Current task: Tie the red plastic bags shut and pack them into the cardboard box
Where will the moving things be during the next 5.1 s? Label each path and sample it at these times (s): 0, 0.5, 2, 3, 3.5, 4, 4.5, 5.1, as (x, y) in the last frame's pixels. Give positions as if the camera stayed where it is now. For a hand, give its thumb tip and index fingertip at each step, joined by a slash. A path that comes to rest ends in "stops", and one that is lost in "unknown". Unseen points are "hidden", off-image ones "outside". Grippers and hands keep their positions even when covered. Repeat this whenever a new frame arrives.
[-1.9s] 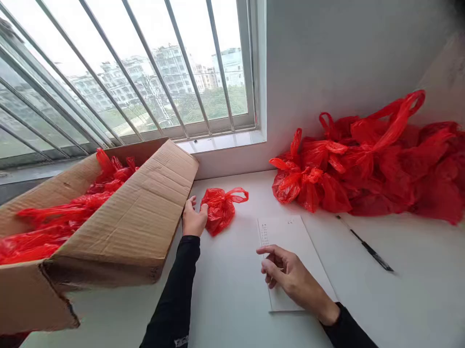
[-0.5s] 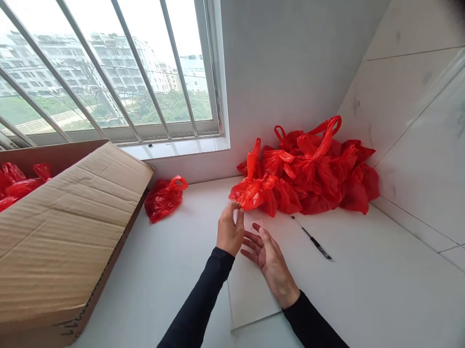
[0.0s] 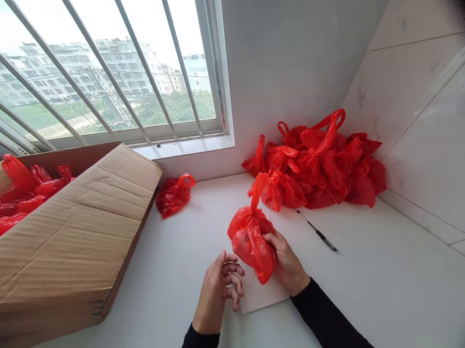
knotted red plastic bag: (251, 240) (239, 251) (238, 276) (229, 261) (237, 258) (233, 258) (220, 257) (200, 205)
left hand: (228, 250)/(241, 263) (221, 247)/(224, 235) (233, 254)/(234, 245) (218, 249)/(221, 237) (237, 257)/(235, 246) (234, 257)/(235, 239) (223, 256)/(218, 241) (196, 200)/(190, 191)
right hand: (261, 233)/(257, 229) (267, 226)/(247, 233) (245, 250)/(243, 248) (249, 244)/(244, 229) (252, 243)/(251, 224) (247, 253)/(244, 225) (240, 258)/(235, 257) (251, 238)/(248, 230)

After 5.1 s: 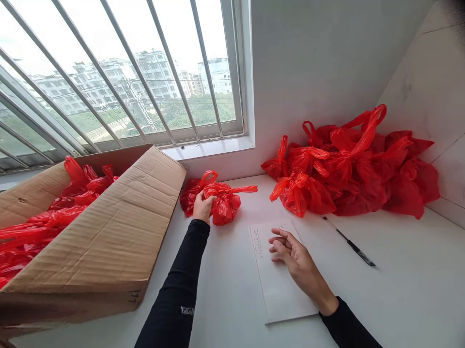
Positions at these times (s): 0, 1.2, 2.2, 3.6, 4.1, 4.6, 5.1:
knotted red plastic bag: (222, 204) (215, 190) stops
red plastic bag with loop handles: (294, 195) (297, 189) hidden (263, 270) (269, 266) (266, 262) (249, 251)
left hand: (219, 199)/(212, 190) (286, 200)/(287, 200) (250, 242)/(262, 244) (252, 247)/(257, 242) (262, 254)/(264, 248) (267, 256)/(267, 247) (253, 247)/(253, 244)
right hand: (276, 241)/(271, 232) (307, 221)/(303, 218) unknown

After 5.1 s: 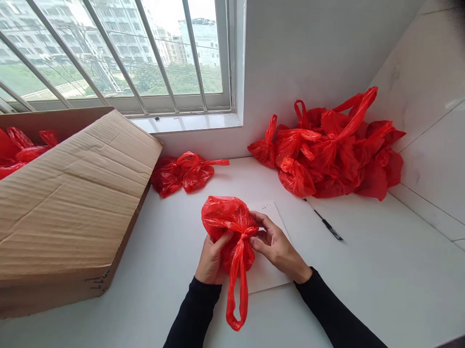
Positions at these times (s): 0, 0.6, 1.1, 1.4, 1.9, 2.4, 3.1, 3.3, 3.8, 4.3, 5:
red plastic bag with loop handles: (229, 231) (226, 234) (222, 224) (225, 224) (231, 239) (225, 193) (221, 160) (223, 167) stops
red plastic bag with long handles: (296, 178) (296, 178) (296, 178) (296, 178) (296, 178) (296, 178) (296, 178) (296, 178) (294, 168) (271, 202) (246, 245)
left hand: (234, 227)/(234, 224) (230, 226)/(237, 223) (234, 233)/(230, 224) (230, 228)/(229, 219) (237, 228)/(244, 228) unknown
right hand: (251, 236)/(247, 214) (248, 235)/(246, 228) (244, 247)/(241, 219) (250, 236)/(243, 225) (254, 227)/(251, 234) (263, 217)/(259, 207) (263, 212)/(257, 212) (270, 206)/(263, 209) (291, 199)/(280, 198) (287, 204)/(275, 198) (258, 223)/(252, 220)

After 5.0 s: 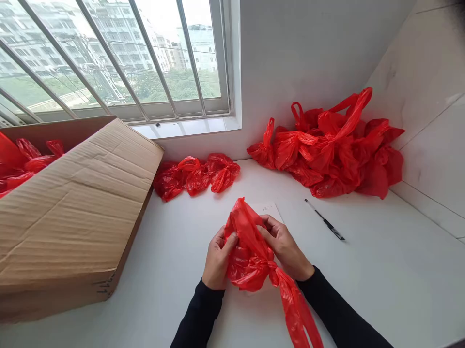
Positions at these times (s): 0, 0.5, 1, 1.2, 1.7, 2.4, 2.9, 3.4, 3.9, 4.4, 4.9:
red plastic bag with long handles: (247, 247) (245, 250) (244, 248) (249, 242) (248, 251) (247, 257) (250, 260) (248, 257) (247, 242) (255, 241) (247, 228)
left hand: (237, 232)/(239, 225) (231, 227)/(238, 225) (237, 234)/(237, 223) (237, 238)/(238, 217) (244, 239)/(244, 225) (241, 233)/(247, 237) (246, 236)/(246, 241) (248, 241)/(247, 237) (239, 235)/(240, 224) (251, 243)/(252, 229) (248, 239)/(244, 220)
right hand: (258, 226)/(252, 222) (257, 229)/(253, 230) (257, 229)/(250, 225) (261, 224)/(258, 222) (256, 231)/(252, 230) (258, 227)/(252, 229) (262, 225)/(260, 233) (264, 223)/(259, 216) (261, 223)/(251, 219) (267, 218)/(261, 217) (262, 225)/(258, 217)

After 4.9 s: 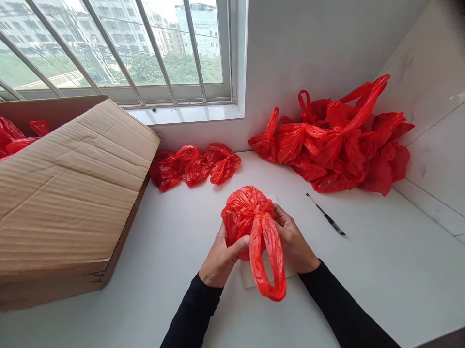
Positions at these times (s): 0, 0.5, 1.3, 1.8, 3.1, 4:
red plastic bag with long handles: (248, 220) (242, 219) (242, 239) hidden (154, 208) (154, 208)
left hand: (249, 232)/(244, 212) (242, 230)/(243, 220) (235, 227)/(234, 215) unknown
right hand: (264, 218)/(259, 210) (256, 227)/(253, 221) (256, 232)/(246, 222) (256, 222)/(246, 218) (262, 209)/(253, 213) (274, 195)/(261, 202)

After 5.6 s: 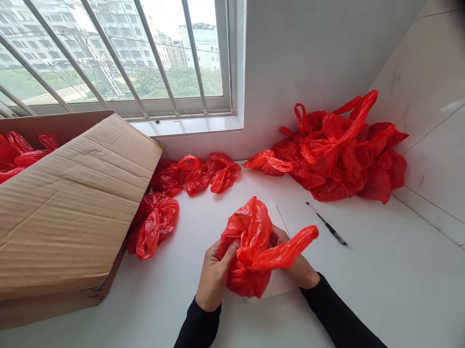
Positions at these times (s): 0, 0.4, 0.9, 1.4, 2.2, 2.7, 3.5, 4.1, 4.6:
knotted red plastic bag: (248, 249) (253, 264) (247, 246) (233, 232) (241, 235) (239, 234) (246, 243) (247, 250) (251, 260)
left hand: (239, 241)/(243, 237) (249, 248)/(254, 238) (247, 249)/(244, 229) (240, 252)/(235, 223) (243, 246)/(237, 230) (244, 248)/(238, 241) (238, 239)/(236, 230) (238, 239)/(237, 234) (248, 250)/(245, 236)

